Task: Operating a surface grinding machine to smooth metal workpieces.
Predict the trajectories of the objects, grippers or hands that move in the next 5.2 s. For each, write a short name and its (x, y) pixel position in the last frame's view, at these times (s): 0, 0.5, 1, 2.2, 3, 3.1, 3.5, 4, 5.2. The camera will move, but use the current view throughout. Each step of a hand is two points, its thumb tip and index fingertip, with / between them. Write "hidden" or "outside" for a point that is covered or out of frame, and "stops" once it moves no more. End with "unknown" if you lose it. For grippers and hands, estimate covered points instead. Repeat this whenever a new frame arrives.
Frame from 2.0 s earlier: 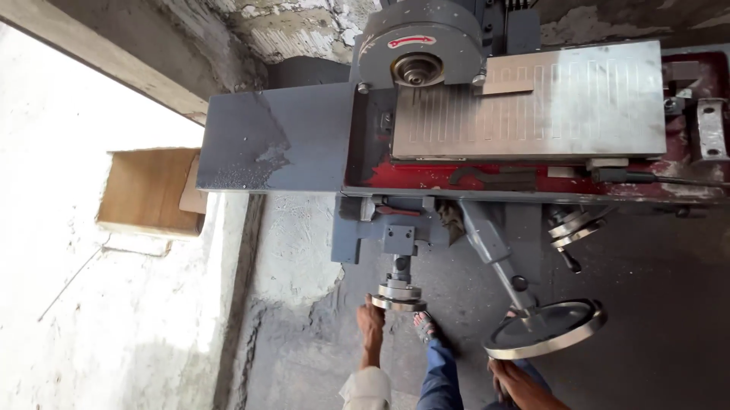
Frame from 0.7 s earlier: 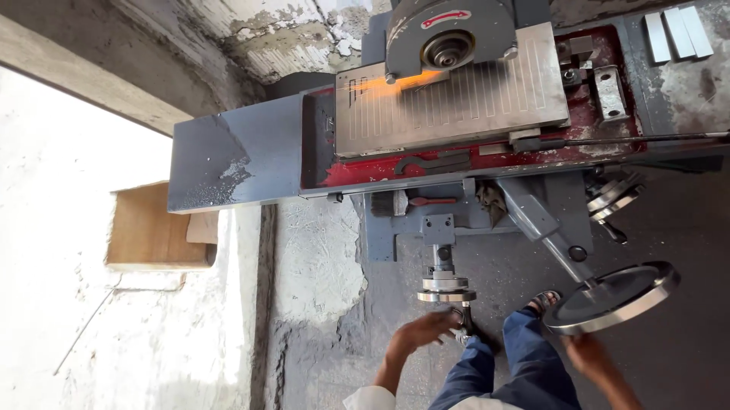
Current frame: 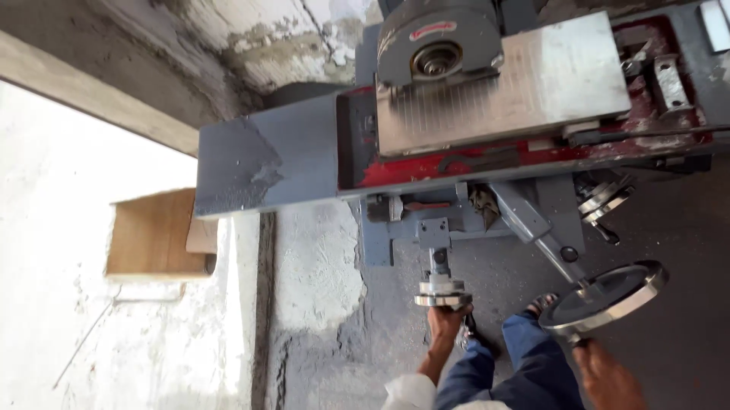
left hand: (470, 307)/(455, 293) (469, 303)/(461, 292) (417, 298)/(419, 294) (417, 281)/(447, 298) (445, 290)/(460, 294) (463, 291)/(462, 296) (446, 316)/(440, 318) (490, 306)/(490, 300) (463, 300)/(447, 291)
right hand: (583, 362)/(574, 341) (585, 338)/(585, 354) (607, 329)/(608, 340) (562, 322)/(568, 335) (559, 331)/(573, 324) (556, 337)/(567, 330) (640, 302)/(642, 300) (572, 330)/(578, 330) (566, 334)/(567, 324)

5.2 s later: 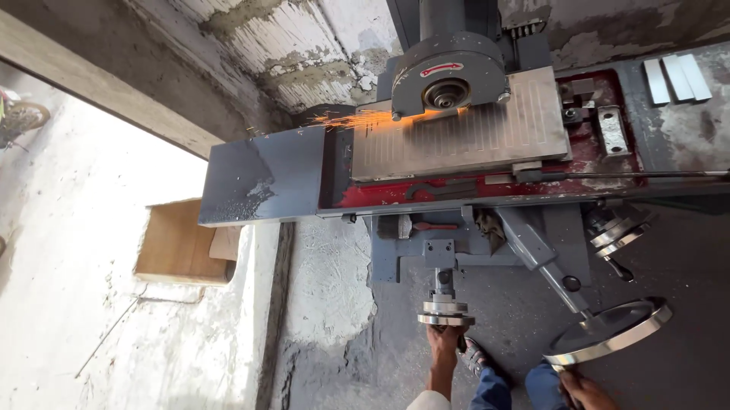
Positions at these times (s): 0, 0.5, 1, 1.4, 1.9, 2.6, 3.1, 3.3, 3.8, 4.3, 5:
large chrome-rimmed handwheel: (607, 331) (613, 327) (615, 324) (612, 324) (620, 326) (609, 331) (605, 326) (601, 326) (608, 327) (621, 336) (622, 324)
left hand: (461, 321)/(446, 311) (409, 322)/(419, 311) (420, 295)/(433, 308) (423, 298)/(440, 302) (423, 297)/(444, 313) (438, 307)/(456, 310) (440, 304)/(453, 309) (471, 311)/(454, 307) (478, 320)/(479, 316) (491, 321)/(476, 312) (458, 314)/(434, 306)
right hand: (570, 369)/(574, 359) (658, 341)/(654, 353) (560, 370)/(568, 363) (665, 332)/(666, 346) (585, 365)/(590, 379) (560, 376)/(565, 369) (594, 364)/(593, 380) (559, 353)/(568, 358) (650, 329)/(650, 327) (574, 387)/(577, 373) (578, 354)/(579, 356)

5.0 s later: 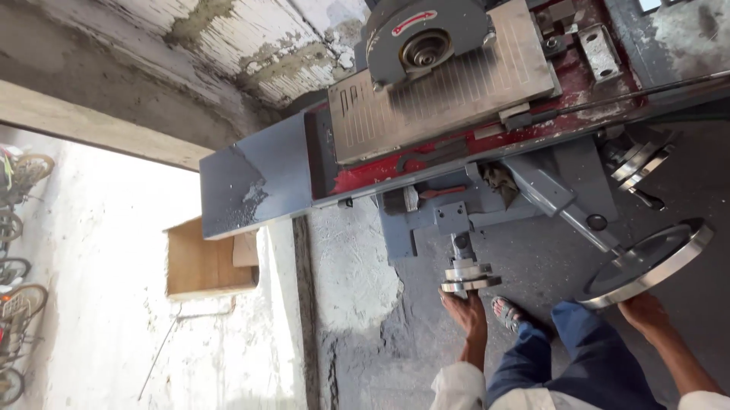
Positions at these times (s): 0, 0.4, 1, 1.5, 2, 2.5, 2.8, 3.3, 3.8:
small chrome handwheel with black handle: (470, 282) (468, 285) (463, 282) (470, 281) (459, 282) (459, 282) (458, 279) (452, 274) (456, 287)
large chrome-rimmed handwheel: (644, 264) (639, 270) (625, 268) (638, 261) (626, 265) (628, 265) (625, 259) (622, 241) (635, 260)
left hand: (474, 288)/(450, 285) (428, 293)/(439, 297) (434, 277)/(446, 285) (440, 275)/(475, 285) (443, 282)/(476, 279) (481, 280)/(475, 276) (469, 288)/(470, 279) (482, 281)/(471, 271) (485, 292)/(477, 281)
right hand: (605, 303)/(606, 304) (702, 263)/(704, 268) (608, 293)/(617, 281) (595, 301)/(605, 300) (683, 249)/(688, 258) (591, 308)/(597, 315) (670, 268)/(675, 281) (582, 291)/(591, 298) (603, 315)/(585, 292)

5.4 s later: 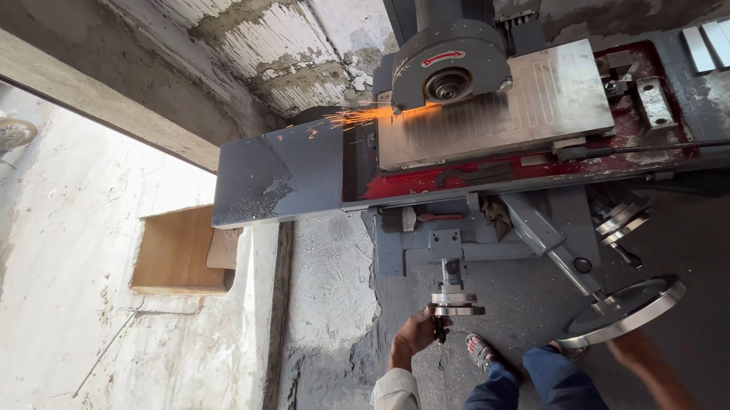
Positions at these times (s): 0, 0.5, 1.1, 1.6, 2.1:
left hand: (428, 307)/(448, 305) (420, 295)/(430, 311) (434, 297)/(455, 307) (435, 301)/(469, 310) (478, 310)/(457, 306)
right hand: (614, 332)/(615, 321) (625, 317)/(626, 311) (576, 332)/(585, 336) (617, 335)/(622, 335) (601, 326)/(608, 328)

